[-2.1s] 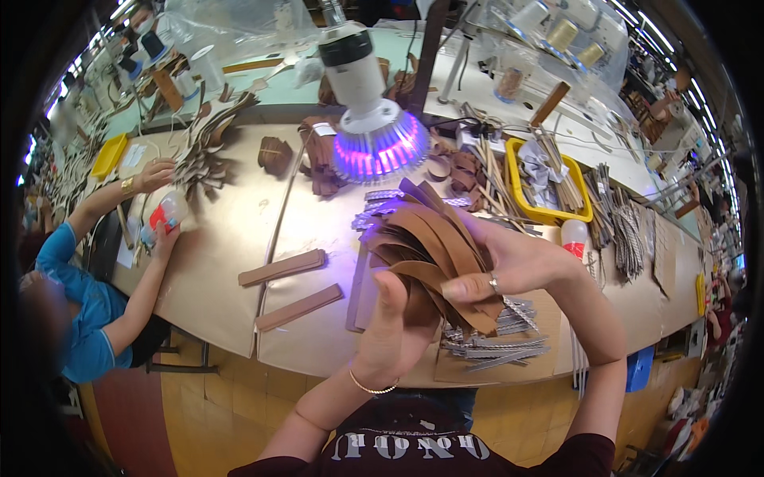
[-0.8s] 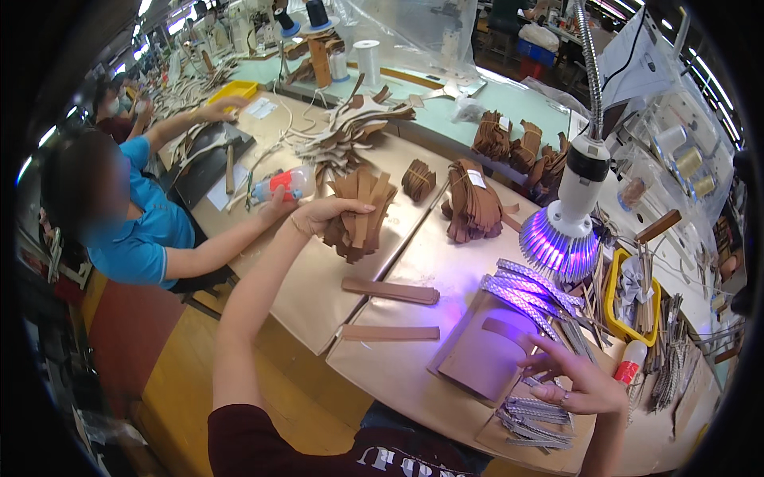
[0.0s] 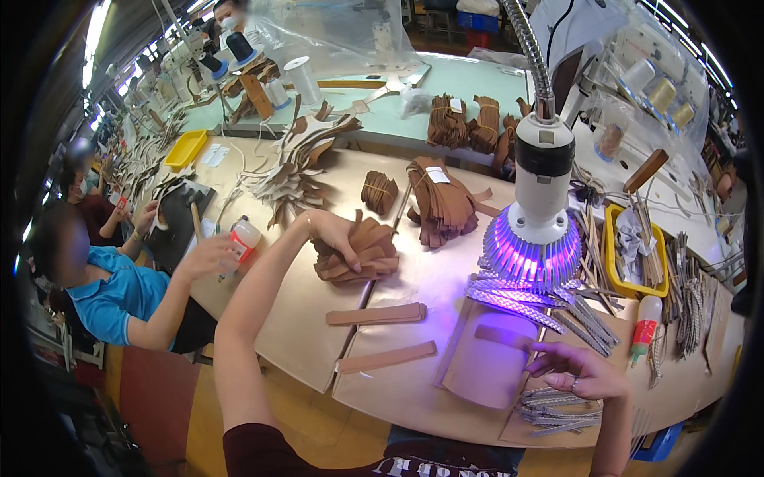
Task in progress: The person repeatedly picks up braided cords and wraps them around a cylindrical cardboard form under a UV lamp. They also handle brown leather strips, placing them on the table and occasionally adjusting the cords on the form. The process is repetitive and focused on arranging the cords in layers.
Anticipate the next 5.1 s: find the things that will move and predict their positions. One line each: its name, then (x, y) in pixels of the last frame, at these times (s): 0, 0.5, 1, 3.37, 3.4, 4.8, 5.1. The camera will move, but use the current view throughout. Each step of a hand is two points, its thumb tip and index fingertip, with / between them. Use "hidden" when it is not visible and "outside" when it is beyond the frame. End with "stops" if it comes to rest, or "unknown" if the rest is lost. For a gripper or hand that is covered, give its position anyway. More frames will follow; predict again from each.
bundle of brown leather strips: (357, 250) (358, 242) (361, 243) (377, 245) stops
brown leather strip: (388, 358) (388, 358) (388, 358) (388, 358) (389, 358) (376, 333) (439, 364)
left hand: (355, 270)/(364, 262) (352, 262)/(368, 240) (351, 266)/(373, 229) (419, 354)/(420, 346) (417, 353)/(419, 346) (348, 333)/(358, 325) (432, 365)/(435, 357)
right hand: (543, 383)/(530, 345) (554, 379)/(546, 341) (577, 369)/(568, 336) (489, 419)/(494, 390) (488, 419)/(493, 390) (420, 379)/(436, 349) (438, 393)/(460, 366)

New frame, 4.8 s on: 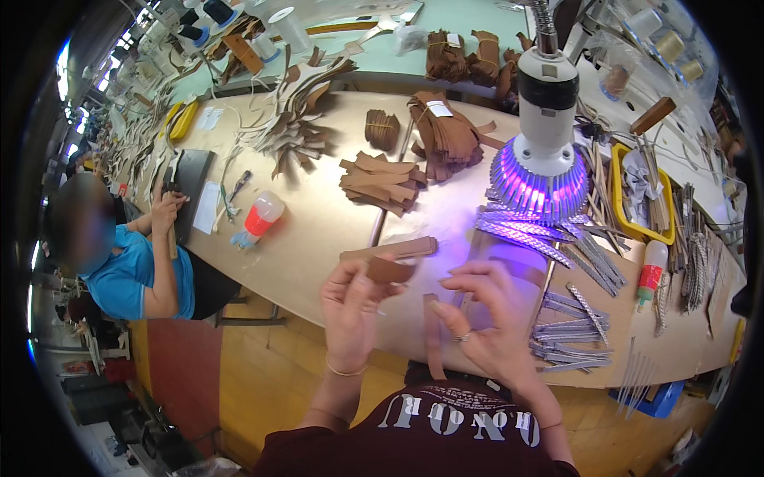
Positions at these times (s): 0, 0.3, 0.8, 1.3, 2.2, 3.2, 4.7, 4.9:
brown leather strip: (389, 271) (448, 301) (583, 345) (505, 334) (507, 294) stops
brown leather strip: hidden hidden (390, 301) (462, 329) (449, 284) (496, 339) (449, 312) (448, 309)
left hand: (362, 273)/(371, 264) (446, 300)/(448, 291) (359, 270)/(364, 272) (479, 330)/(488, 318) (472, 273)/(471, 266) (460, 340)/(465, 339) (437, 304)/(439, 299) (434, 299)/(436, 295)
right hand: (435, 314)/(449, 283) (453, 328)/(473, 300) (619, 405)/(633, 356) (499, 349)/(520, 276) (540, 303)/(562, 271) (534, 332)/(534, 328) (639, 276)/(659, 276) (635, 276)/(656, 274)

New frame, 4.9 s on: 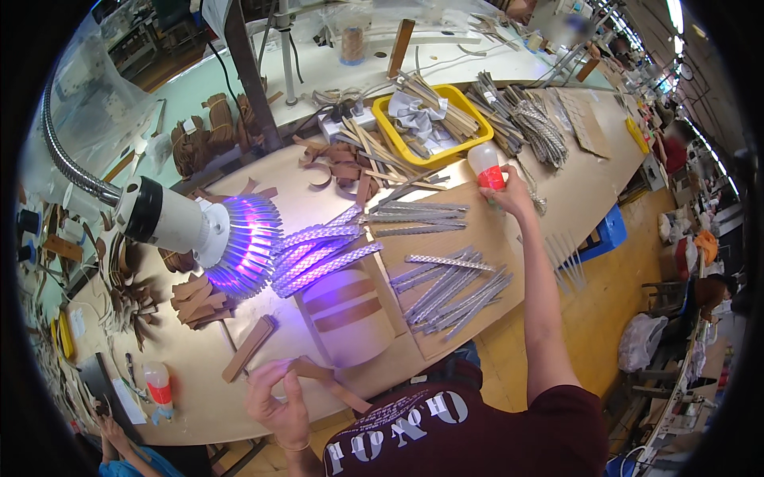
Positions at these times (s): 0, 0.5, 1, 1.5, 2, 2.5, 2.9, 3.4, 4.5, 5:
glue bottle with green cap: (488, 172) (457, 131) (444, 126) stops
brown leather strip: (308, 368) (307, 370) (304, 356) (335, 350) (324, 362) (322, 367) (347, 338) (365, 330) (353, 336) (353, 336)
brown leather strip: hidden hidden hidden hidden hidden (286, 372) (259, 386) (247, 389) stops
silver braided cord: (450, 261) (450, 261) (450, 261) (450, 261) (450, 261) (450, 261) (450, 261) (450, 261) (441, 259) (373, 307)
left hand: (291, 370)/(288, 366) (290, 371)/(286, 366) (315, 361)/(305, 352) (352, 357)/(341, 348) (323, 364)/(315, 354) (288, 373)/(289, 370) (227, 395)/(220, 389) (329, 342)/(326, 333) (267, 353)/(267, 345) (335, 343)/(321, 327)
right hand: (479, 189)/(500, 169) (469, 143)/(473, 114) (394, 278)/(394, 280) (362, 343)/(356, 346) (354, 357)/(352, 354) (357, 362)/(353, 355) (405, 320)/(403, 322) (433, 302)/(430, 307) (449, 259)/(452, 250) (393, 306)/(380, 312)

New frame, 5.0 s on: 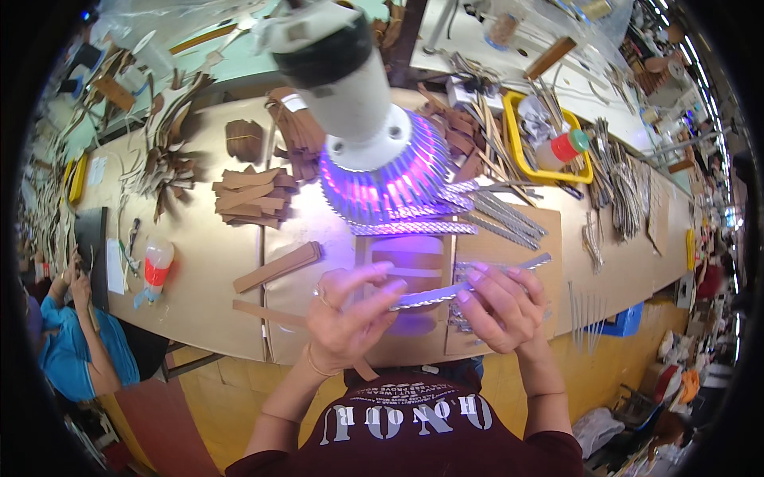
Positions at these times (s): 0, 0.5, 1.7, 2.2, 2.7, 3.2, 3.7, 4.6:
silver braided cord: (460, 289) (430, 254) (374, 241) (382, 245) (452, 240) (556, 230) stops
silver braided cord: hidden hidden hidden hidden hidden (530, 268) (520, 264) (234, 227)
left hand: (390, 305)/(394, 285) (358, 311)/(368, 311) (292, 237)/(297, 231) (297, 238)/(303, 234) (299, 257)/(325, 244) outside (229, 449)/(279, 430) (354, 247)/(355, 238)
right hand: (466, 294)/(461, 296) (428, 288)/(418, 284) (438, 239)/(434, 213) (451, 249)/(449, 219) (522, 251)/(522, 223) (575, 256)/(586, 248) (486, 271)/(491, 260) (430, 258)/(419, 238)

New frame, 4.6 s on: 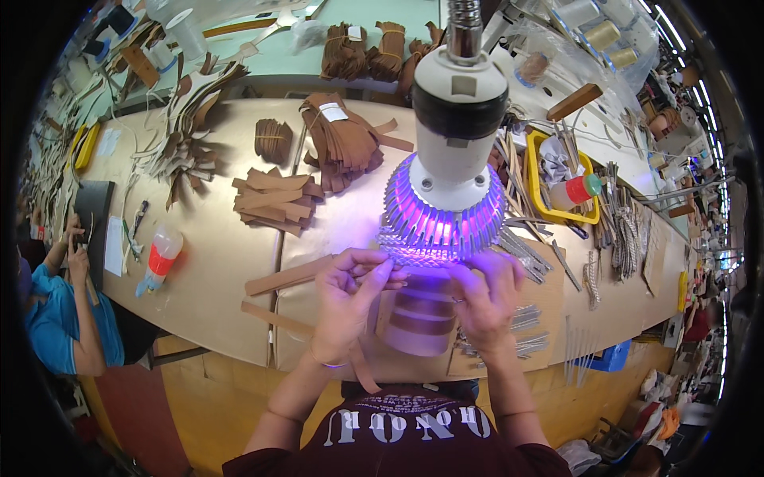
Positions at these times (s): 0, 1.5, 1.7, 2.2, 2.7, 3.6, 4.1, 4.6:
silver braided cord: (427, 273) (368, 297) (346, 294) (334, 284) (344, 281) (441, 283) (425, 286) (406, 285)
left hand: (382, 266)/(383, 258) (390, 301)/(389, 289) (408, 308)/(405, 292) (419, 310)/(412, 287) (418, 312)/(412, 287) (400, 305)/(397, 281) (381, 303)/(380, 279) (374, 304)/(375, 278)
right hand: (453, 284)/(447, 265) (463, 287)/(471, 285) (439, 278)/(454, 283) (433, 276)/(447, 280) (434, 275)/(452, 281) (483, 288)/(494, 298) (460, 286)/(460, 299) (442, 281)/(440, 295)

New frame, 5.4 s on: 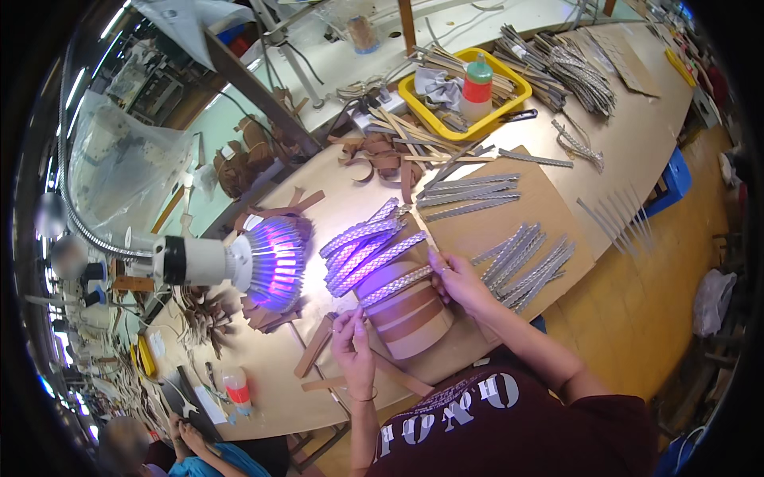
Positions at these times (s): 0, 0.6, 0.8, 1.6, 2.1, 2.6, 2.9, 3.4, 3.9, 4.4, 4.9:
silver braided cord: (396, 285) (378, 258) (377, 263) (377, 263) hidden hidden hidden hidden hidden hidden hidden
silver braided cord: hidden hidden (472, 258) (472, 239) (375, 304) (367, 272) (373, 247) (374, 278) (372, 318) stops
left hand: (361, 324)/(360, 307) (340, 328)/(339, 315) (374, 323)/(370, 310) (356, 339)/(347, 329) (398, 315)/(392, 303) (311, 339)/(290, 329) (368, 323)/(347, 296) (371, 290)/(354, 274) (396, 331)/(386, 321) (415, 330)/(396, 317) (416, 330)/(394, 317)
right hand: (425, 254)/(427, 268) (413, 217)/(427, 191) (461, 228)/(471, 211) (478, 234)/(481, 233) (408, 308)/(408, 295) (394, 277)/(383, 243) (393, 231)/(406, 175) (419, 254)/(402, 227) (401, 301)/(399, 290) (410, 299)/(406, 283) (408, 298)/(406, 282)

